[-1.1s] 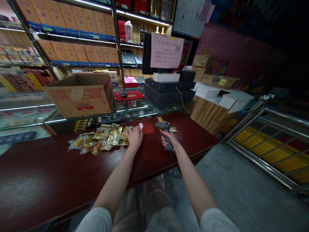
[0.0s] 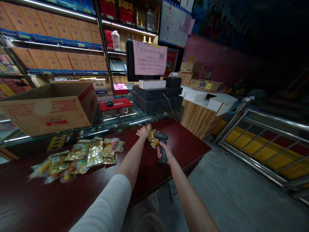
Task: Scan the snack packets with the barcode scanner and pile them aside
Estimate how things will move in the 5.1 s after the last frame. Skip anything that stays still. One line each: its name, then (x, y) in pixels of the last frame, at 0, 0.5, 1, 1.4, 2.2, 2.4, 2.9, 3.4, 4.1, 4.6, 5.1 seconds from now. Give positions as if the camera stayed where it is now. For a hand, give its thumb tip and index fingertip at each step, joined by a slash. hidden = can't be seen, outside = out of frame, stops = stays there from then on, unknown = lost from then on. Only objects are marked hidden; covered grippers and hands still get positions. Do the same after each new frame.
black handheld barcode scanner: (162, 143) (162, 144) (146, 153) (145, 157) (167, 147) (168, 146) (168, 146) (146, 152) (148, 153) (166, 149) (165, 148)
small yellow-green snack packet: (149, 128) (136, 136) (128, 142) (127, 143) (122, 146) stops
gold foil snack packet: (151, 137) (151, 137) (151, 137) (151, 137) (151, 137) (152, 135) (147, 129) (123, 140) (115, 146) (129, 152) (129, 152)
gold foil snack packet: (155, 143) (155, 143) (155, 143) (155, 143) (155, 143) (155, 143) (155, 143) (155, 143) (155, 143) (153, 140) (147, 134)
left hand: (151, 131)/(147, 129) (134, 137)/(137, 139) (125, 141)/(129, 140) (125, 139)/(128, 141) (133, 140)/(132, 134) (152, 137)/(148, 131) (146, 130)/(147, 134) (125, 142)/(126, 148) (120, 148)/(119, 143) (148, 140)/(151, 134) (142, 136)/(142, 138)
right hand: (159, 141)/(158, 144) (159, 142)/(159, 144) (142, 153)/(141, 152) (139, 156)/(140, 157) (163, 144)/(163, 146) (165, 143)/(164, 146) (165, 143)/(164, 145) (142, 151)/(140, 152) (144, 153)/(144, 153) (163, 146)/(162, 148) (163, 146)/(162, 147)

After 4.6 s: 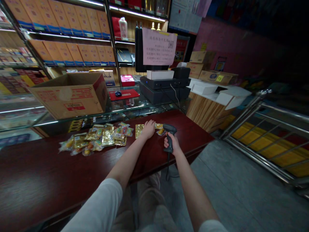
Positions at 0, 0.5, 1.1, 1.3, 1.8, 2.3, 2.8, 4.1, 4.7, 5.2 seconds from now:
black handheld barcode scanner: (170, 135) (169, 135) (154, 139) (155, 139) (165, 138) (176, 137) (177, 136) (136, 140) (129, 136) (105, 142)
gold foil snack packet: (158, 126) (154, 121) (135, 127) (136, 128) (132, 128) (132, 127) stops
small yellow snack in clear wrapper: (160, 132) (160, 132) (160, 132) (160, 132) (160, 132) (160, 132) (158, 126) (116, 131) (118, 138) (119, 146)
left hand: (154, 128)/(156, 123) (148, 124)/(148, 126) (135, 130)/(134, 130) (135, 130)/(135, 130) (137, 132)/(136, 125) (148, 129)/(144, 127) (159, 127)/(157, 129) (120, 130)/(120, 125) (127, 137)/(129, 136) (105, 139)/(109, 141)
right hand: (167, 132)/(167, 135) (167, 132)/(167, 134) (151, 137)/(150, 139) (151, 137)/(150, 139) (162, 136)/(162, 137) (175, 133)/(174, 135) (175, 132)/(174, 134) (132, 138)/(134, 143) (126, 142)/(130, 135) (132, 128)/(139, 123)

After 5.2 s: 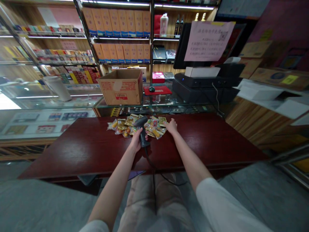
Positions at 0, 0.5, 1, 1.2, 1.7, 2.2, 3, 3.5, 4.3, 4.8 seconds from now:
black handheld barcode scanner: (142, 129) (142, 130) (146, 132) (148, 133) (146, 132) (144, 132) (146, 132) (147, 133) (144, 132) (145, 131)
gold foil snack packet: (161, 130) (161, 130) (161, 130) (161, 130) (161, 130) (162, 127) (167, 121) (164, 122) (179, 121) (179, 121)
gold foil snack packet: (163, 121) (166, 120) (157, 121) (159, 120) (171, 119) (195, 124) stops
left hand: (143, 127)/(145, 130) (141, 125)/(146, 133) (145, 128)/(149, 137) (146, 129)/(150, 138) (145, 127)/(148, 138) stops
right hand: (163, 123)/(169, 120) (165, 125)/(168, 122) (158, 128)/(161, 125) (158, 128)/(161, 125) (170, 124)/(173, 117) (165, 129)/(165, 125) (170, 120)/(174, 120) (167, 120)/(169, 119) (158, 130)/(159, 124) (164, 123)/(165, 122)

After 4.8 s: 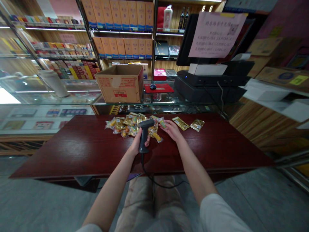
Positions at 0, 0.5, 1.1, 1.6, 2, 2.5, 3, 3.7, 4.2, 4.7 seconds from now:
black handheld barcode scanner: (144, 131) (146, 133) (143, 131) (141, 125) (143, 123) (145, 124) (141, 123) (137, 122) (142, 124) (148, 125)
small pink snack packet: (155, 123) (155, 123) (155, 123) (156, 121) (161, 119) (159, 118) (173, 116) (179, 115) stops
small yellow-green snack packet: (162, 123) (161, 126) (171, 125) (178, 124) (178, 124) (178, 124) (178, 124) (178, 124) hidden hidden
gold foil snack packet: hidden hidden hidden (152, 125) (152, 125) (152, 125) (152, 125) (154, 125) (165, 118) (173, 118)
left hand: (142, 126)/(148, 137) (143, 126)/(149, 137) (139, 125)/(145, 137) (137, 119)/(144, 126) (142, 115)/(148, 122) (144, 118)/(150, 125) (139, 116)/(144, 125) (134, 115)/(139, 124) (141, 117)/(144, 126) (146, 119)/(149, 130)
right hand: (164, 123)/(165, 122) (163, 126)/(164, 123) (176, 124)/(173, 121) (152, 122)/(156, 119) (161, 124)/(163, 123) (160, 125)/(162, 123) (172, 122)/(174, 118) (156, 129)/(159, 128) (165, 121)/(167, 119) (170, 119)/(168, 122)

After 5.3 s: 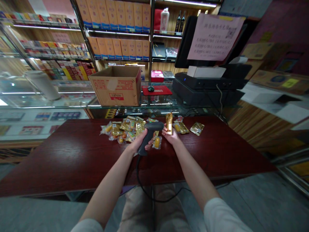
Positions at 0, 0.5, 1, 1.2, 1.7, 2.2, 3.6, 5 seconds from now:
black handheld barcode scanner: (149, 134) (135, 128) (136, 127) (136, 127) (143, 130) (143, 130) (136, 129) (143, 132)
small yellow snack in clear wrapper: (157, 142) (157, 142) (163, 135) (163, 126) (164, 122) (162, 124) hidden hidden
gold foil snack packet: (169, 124) (177, 129) (186, 134) stops
left hand: (147, 128)/(149, 140) (133, 120)/(138, 129) unknown
right hand: (166, 123)/(163, 125) (174, 126)/(176, 123) (162, 130)/(166, 130) (166, 124)/(169, 123) (164, 126)/(165, 129) (164, 129)/(163, 132) (159, 129)/(161, 125) (163, 120)/(165, 120)

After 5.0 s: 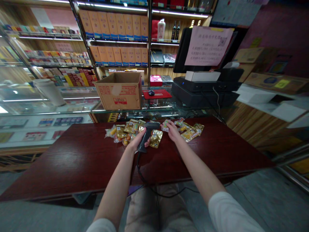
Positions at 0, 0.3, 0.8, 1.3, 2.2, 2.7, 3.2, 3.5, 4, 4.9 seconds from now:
black handheld barcode scanner: (148, 133) (151, 135) (140, 130) (143, 131) (148, 134) (150, 135) (136, 129) (138, 130) (149, 134) (130, 128)
small green-gold snack packet: (154, 122) (154, 122) (154, 122) (154, 122) (165, 125) (167, 126) hidden hidden hidden hidden
gold foil snack packet: (156, 139) (156, 139) (156, 139) (156, 139) (156, 139) (156, 139) (155, 139) (159, 135) (166, 131) (171, 132)
left hand: (147, 127)/(151, 136) (151, 130)/(155, 137) (139, 123)/(143, 132) unknown
right hand: (165, 122)/(167, 122) (164, 122)/(166, 121) (179, 126)/(180, 121) (166, 124)/(165, 122) (164, 121)/(164, 118) (165, 122)/(166, 119) (161, 134)/(164, 131) (164, 129)/(167, 130) (170, 126)/(173, 128) (146, 132)/(150, 128)

